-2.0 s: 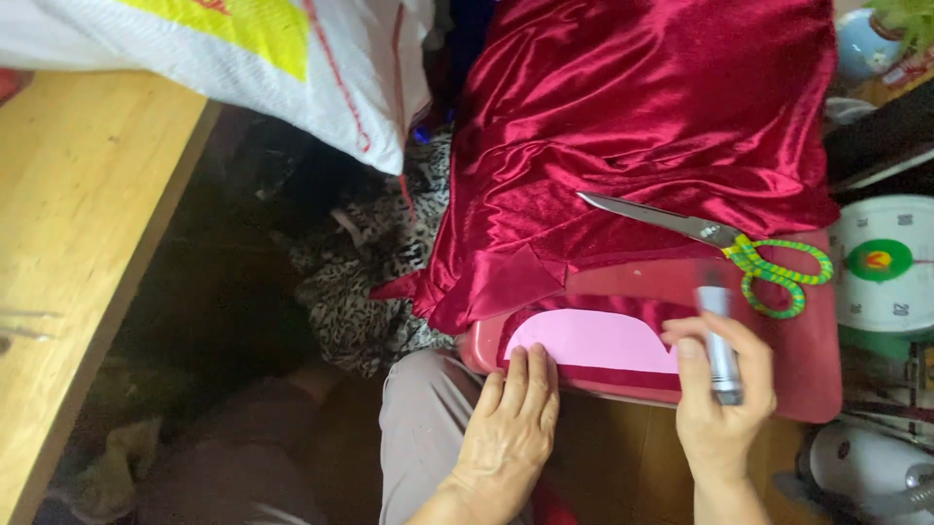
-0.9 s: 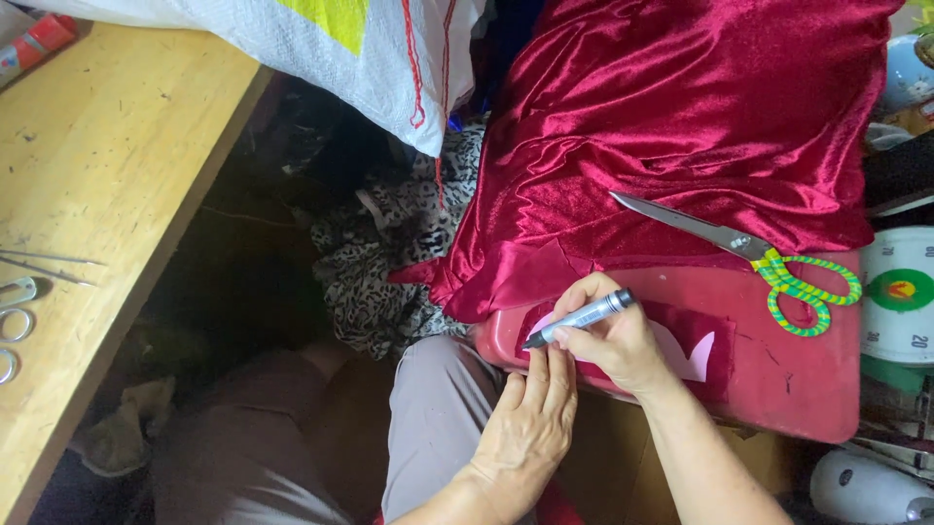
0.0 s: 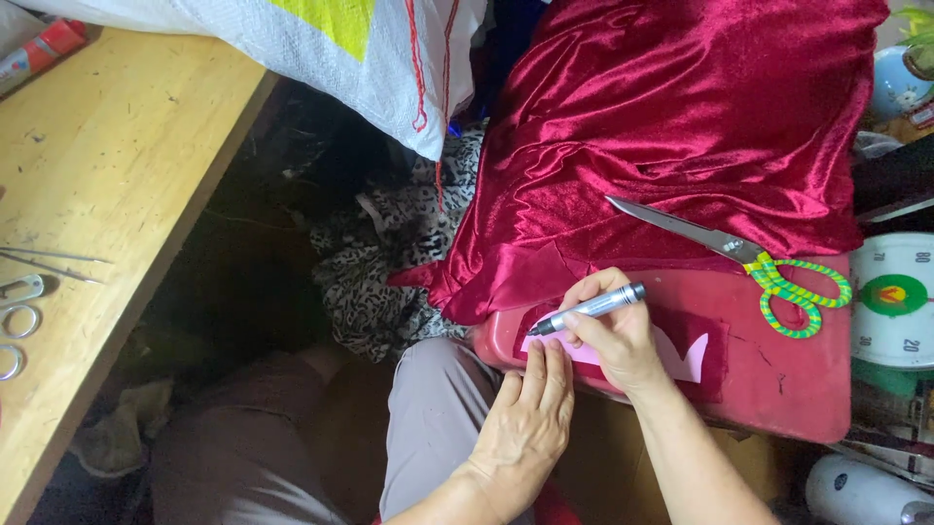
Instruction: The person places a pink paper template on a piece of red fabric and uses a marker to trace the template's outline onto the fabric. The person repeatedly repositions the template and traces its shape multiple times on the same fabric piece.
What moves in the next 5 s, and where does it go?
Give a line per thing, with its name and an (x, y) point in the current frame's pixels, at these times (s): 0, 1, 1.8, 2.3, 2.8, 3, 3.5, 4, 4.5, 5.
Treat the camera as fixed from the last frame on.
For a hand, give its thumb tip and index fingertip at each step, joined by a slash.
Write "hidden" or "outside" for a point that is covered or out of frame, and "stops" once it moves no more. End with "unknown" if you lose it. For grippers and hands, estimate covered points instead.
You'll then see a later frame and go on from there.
grey marker with black tip: (588, 309) (665, 294) (587, 336) (580, 342) (581, 341) stops
small red velvet fabric piece: (622, 351) (622, 351) (621, 355) (623, 353) (612, 357) (610, 355) (599, 351) (612, 349) stops
left hand: (563, 405)/(566, 357) (561, 403)/(566, 355) (560, 409)/(560, 379) (526, 386)/(522, 354) (538, 406)/(527, 368) (536, 408)/(526, 365) (529, 411)/(504, 355) (519, 365)/(518, 372) (533, 374)/(530, 375) (515, 358)/(515, 366)
right hand: (567, 316)/(579, 301) (651, 288)/(666, 286) (572, 357)/(567, 339) (556, 367)/(554, 346) (555, 364)/(559, 346) stops

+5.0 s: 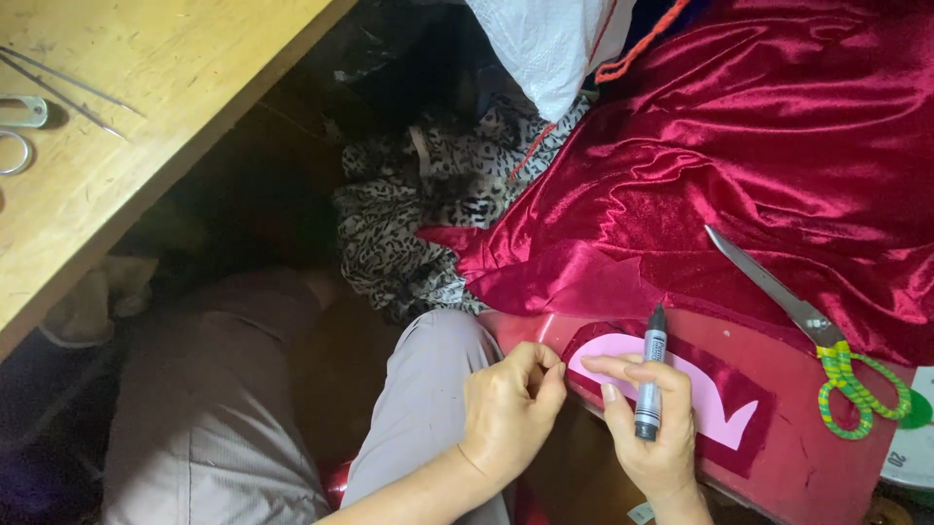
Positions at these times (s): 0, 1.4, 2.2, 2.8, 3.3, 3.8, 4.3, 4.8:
grey marker with black tip: (651, 373) (651, 370) (652, 368) (653, 368) (745, 369) (873, 458) (854, 447) (834, 442)
left hand: (556, 369)/(554, 377) (595, 397)/(588, 408) (581, 418)/(587, 410) (580, 417)/(595, 377) (588, 426)/(598, 386) (601, 418)/(609, 382) (631, 416)/(630, 378) (624, 401)/(641, 378)
right hand: (608, 388)/(626, 375) (609, 387)/(630, 375) (610, 383)/(628, 371) (612, 383)/(629, 368) (759, 388)/(750, 334) (827, 446)/(854, 434) (783, 436)/(837, 427) (764, 433)/(820, 428)

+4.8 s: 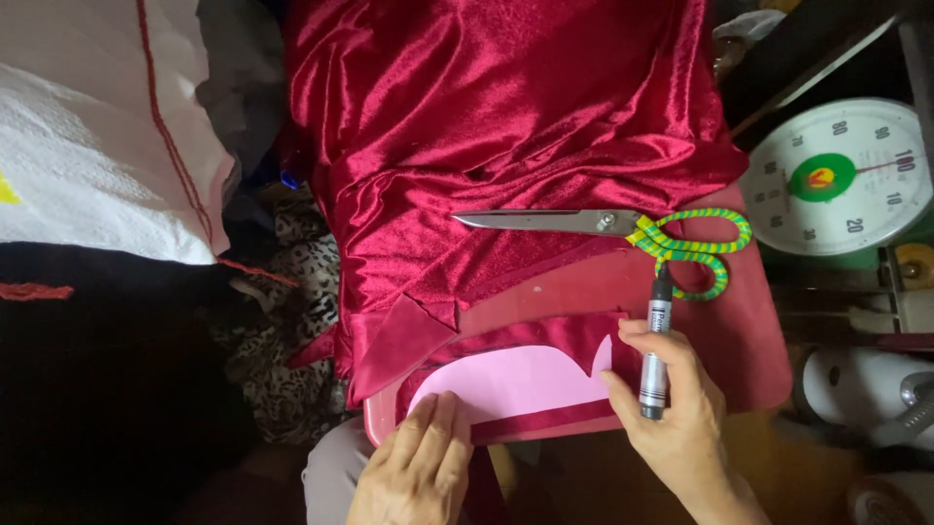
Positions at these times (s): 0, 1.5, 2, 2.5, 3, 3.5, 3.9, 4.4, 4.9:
grey marker with black tip: (657, 343) (727, 345) (707, 343) (678, 352) (666, 357) (646, 387) (635, 441) (656, 417) (703, 368)
pink paper template: (511, 382) (517, 382) (516, 378) (507, 377) (504, 378) (480, 381) (486, 390) (501, 389) (515, 387)
small red velvet fabric piece: (520, 379) (524, 375) (527, 371) (520, 370) (517, 373) (505, 377) (500, 381) (500, 380) (524, 377)
left hand: (459, 442)/(463, 409) (517, 400)/(576, 385) (521, 403)/(573, 379) (528, 414)/(587, 379) (537, 406)/(582, 382) (536, 403)/(568, 363) (531, 388)/(561, 354) (534, 388)/(554, 338) (558, 408)/(564, 372)
right hand: (605, 373)/(633, 342) (674, 371)/(711, 326) (650, 373)/(684, 325) (616, 378)/(659, 337) (613, 384)/(645, 350) (604, 417)/(625, 381) (596, 458)/(613, 447) (581, 444)/(640, 415) (626, 390)/(687, 361)

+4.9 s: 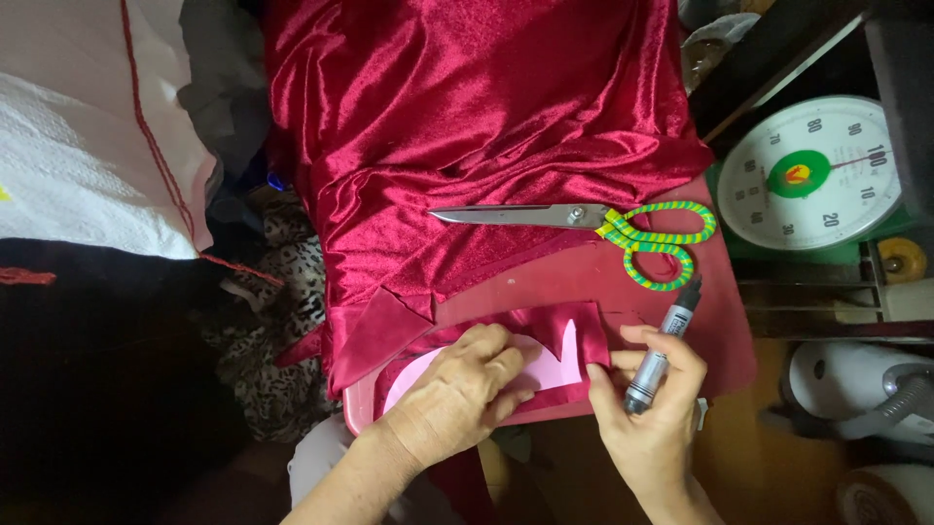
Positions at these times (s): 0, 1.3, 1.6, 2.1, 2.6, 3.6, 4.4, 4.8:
grey marker with black tip: (663, 347) (612, 408) (626, 422) (622, 413) (607, 394) (605, 407) (589, 387) (594, 379)
pink paper template: (487, 370) (466, 304) stops
small red velvet fabric piece: (499, 363) (482, 374) (484, 375) (482, 374) stops
left hand: (529, 390)/(534, 355) (525, 338)/(529, 301) (525, 343)/(528, 304) (518, 348)/(517, 301) (528, 349)/(530, 306) (533, 353)/(537, 334) (532, 334)/(539, 302) (502, 395)/(526, 364)
right hand: (593, 372)/(647, 340) (548, 412)/(585, 414) (563, 421)/(602, 428) (557, 419)/(596, 418) (538, 402)/(588, 402) (576, 409)/(596, 414) (578, 392)/(573, 388) (581, 386)/(573, 371)

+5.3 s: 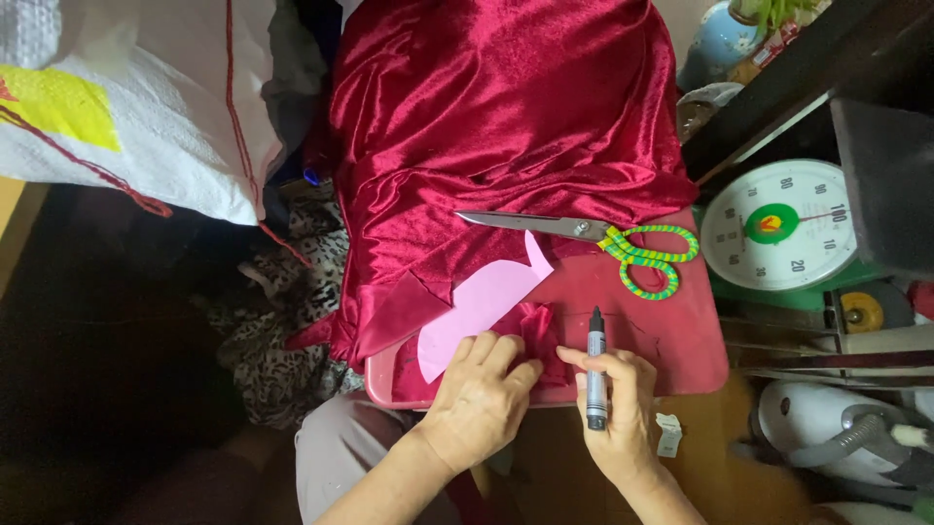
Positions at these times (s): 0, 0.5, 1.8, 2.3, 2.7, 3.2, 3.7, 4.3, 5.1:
grey marker with black tip: (597, 370) (606, 368) (628, 352) (639, 352) (626, 341) (627, 358) stops
left hand: (527, 382)/(537, 362) (509, 379)/(516, 365) (541, 367)/(551, 354) (534, 373)/(558, 348) (536, 372)/(557, 347) (532, 375)/(553, 351) (527, 386)/(542, 360) (525, 393)/(542, 362) (523, 394)/(544, 364)
right hand: (582, 376)/(585, 368) (584, 377)/(593, 364) (588, 363)/(622, 341) (613, 362)/(627, 339) (610, 344)/(608, 330) (595, 350)/(617, 348) (594, 354)/(616, 350) (607, 356)/(605, 328) (609, 351)/(599, 346)

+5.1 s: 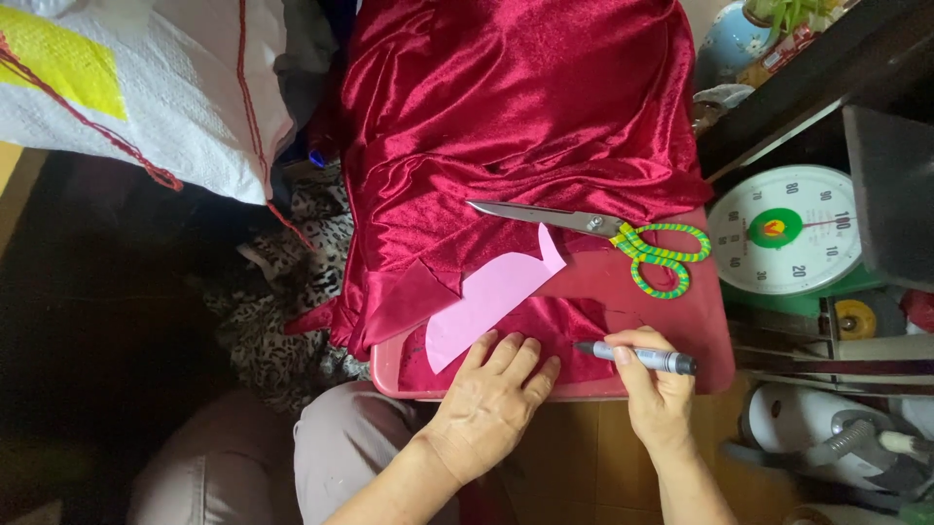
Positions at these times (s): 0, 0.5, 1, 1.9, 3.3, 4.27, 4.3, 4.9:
grey marker with black tip: (636, 356) (641, 332) (627, 305) (649, 308) (655, 318) (644, 317) stops
pink paper template: (486, 299) (494, 290) (489, 294) (489, 298) (515, 364) (508, 349) stops
left hand: (532, 389)/(555, 359) (478, 334)/(458, 337) (463, 341)/(435, 322) (461, 338)/(457, 324) (478, 406)/(488, 392) (472, 389)/(482, 374) stops
right hand: (621, 349)/(610, 343) (600, 344)/(615, 324) (577, 323)/(613, 290) (600, 324)/(635, 291) (603, 344)/(637, 313) (591, 347)/(627, 312) stops

